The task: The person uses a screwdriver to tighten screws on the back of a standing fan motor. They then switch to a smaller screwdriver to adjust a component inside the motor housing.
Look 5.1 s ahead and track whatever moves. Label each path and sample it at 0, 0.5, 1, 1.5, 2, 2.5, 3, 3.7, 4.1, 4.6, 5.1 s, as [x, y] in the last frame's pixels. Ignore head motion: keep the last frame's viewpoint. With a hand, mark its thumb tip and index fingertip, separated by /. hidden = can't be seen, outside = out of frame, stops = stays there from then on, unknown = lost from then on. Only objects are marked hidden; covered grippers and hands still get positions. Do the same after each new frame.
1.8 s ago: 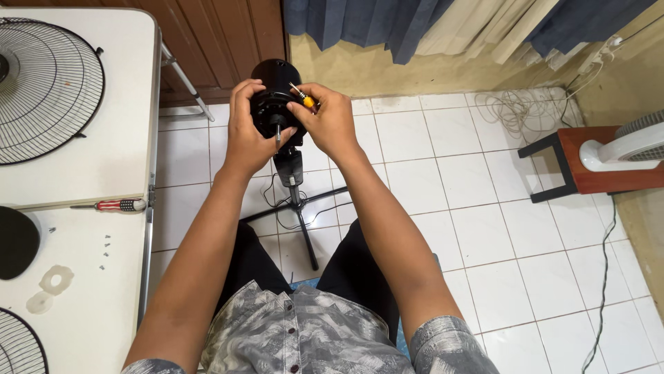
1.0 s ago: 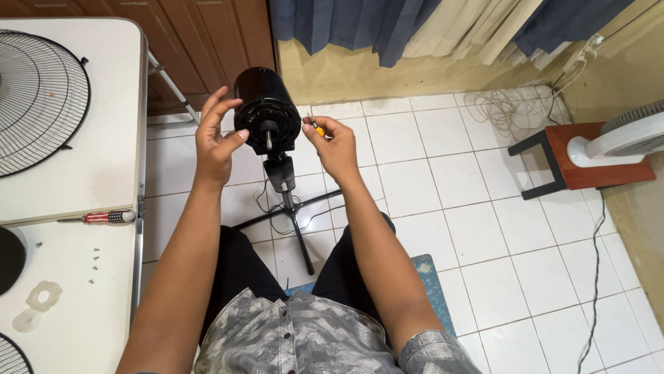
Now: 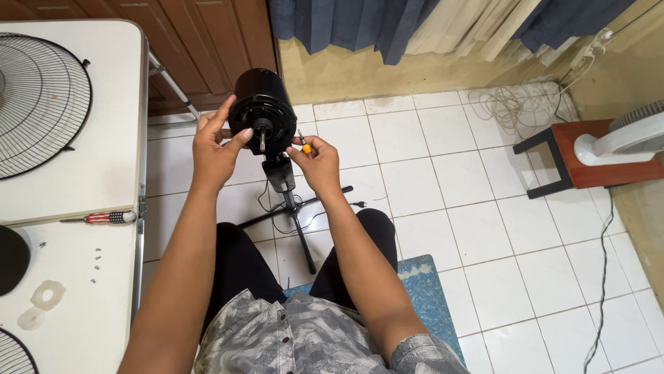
small yellow-handled screwdriver: [306, 148] [311, 131] [287, 121] [267, 129] [259, 115] hidden hidden [280, 107] [307, 123] [310, 126] [314, 125]
left hand: [252, 134]/[234, 98] [253, 136]/[233, 101] [254, 135]/[230, 125] [258, 133]/[235, 124] [261, 129]/[243, 115] [262, 132]/[244, 118] [257, 130]/[243, 120] [256, 128]/[240, 105] [254, 129]/[247, 98] [234, 112]/[234, 91] [241, 109]/[233, 88]
right hand: [289, 149]/[292, 143] [293, 128]/[299, 116] [271, 117]/[273, 96] [255, 124]/[264, 94] [260, 116]/[267, 114] [260, 117]/[261, 116] [253, 125]/[254, 120] [278, 107]/[279, 98] [293, 118]/[295, 99] [294, 121]/[299, 105] [298, 121]/[302, 107]

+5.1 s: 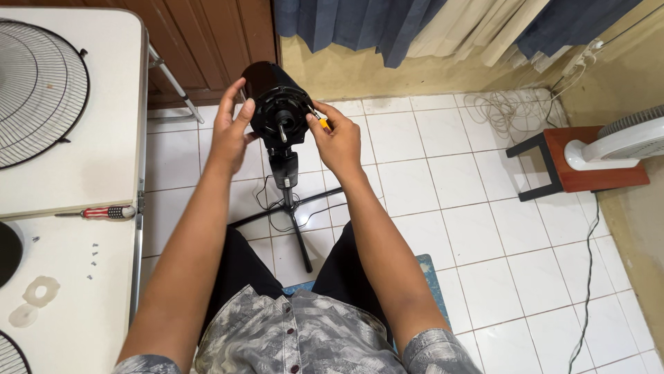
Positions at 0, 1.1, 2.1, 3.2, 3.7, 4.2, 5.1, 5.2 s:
small yellow-handled screwdriver: [323, 122] [319, 130] [318, 135] [270, 151] [271, 148] [271, 151] [251, 163] [241, 161]
left hand: [251, 102]/[243, 81] [272, 140]/[250, 119] [265, 130]/[257, 100] [260, 107]/[248, 63] [267, 108]/[251, 76] [259, 110]/[257, 111] [254, 185]/[249, 153] [247, 176]/[243, 150]
right hand: [308, 117]/[311, 102] [305, 123]/[314, 112] [304, 128]/[312, 113] [262, 154]/[266, 145] [266, 149]/[266, 142] [266, 154]/[266, 147] [241, 166]/[247, 156] [233, 165]/[241, 158]

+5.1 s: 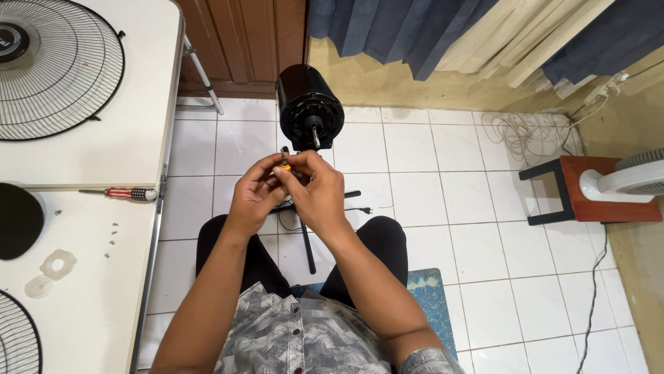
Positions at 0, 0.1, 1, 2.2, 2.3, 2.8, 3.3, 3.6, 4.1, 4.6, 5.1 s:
small yellow-handled screwdriver: [285, 166] [276, 163] [258, 153] [268, 142] [268, 144] [270, 129] [270, 133] stops
left hand: [285, 188]/[282, 155] [278, 178]/[276, 152] [278, 137]/[275, 135] [286, 130]/[288, 122] [287, 129]/[289, 122] stops
right hand: [277, 169]/[284, 160] [269, 167]/[277, 160] [315, 103]/[320, 82] [327, 115]/[350, 115] [330, 115]/[352, 115] [332, 118]/[344, 118] [318, 110]/[336, 98] [300, 109]/[312, 95] [303, 110]/[325, 99] [312, 92]/[323, 92] [312, 101]/[333, 95]

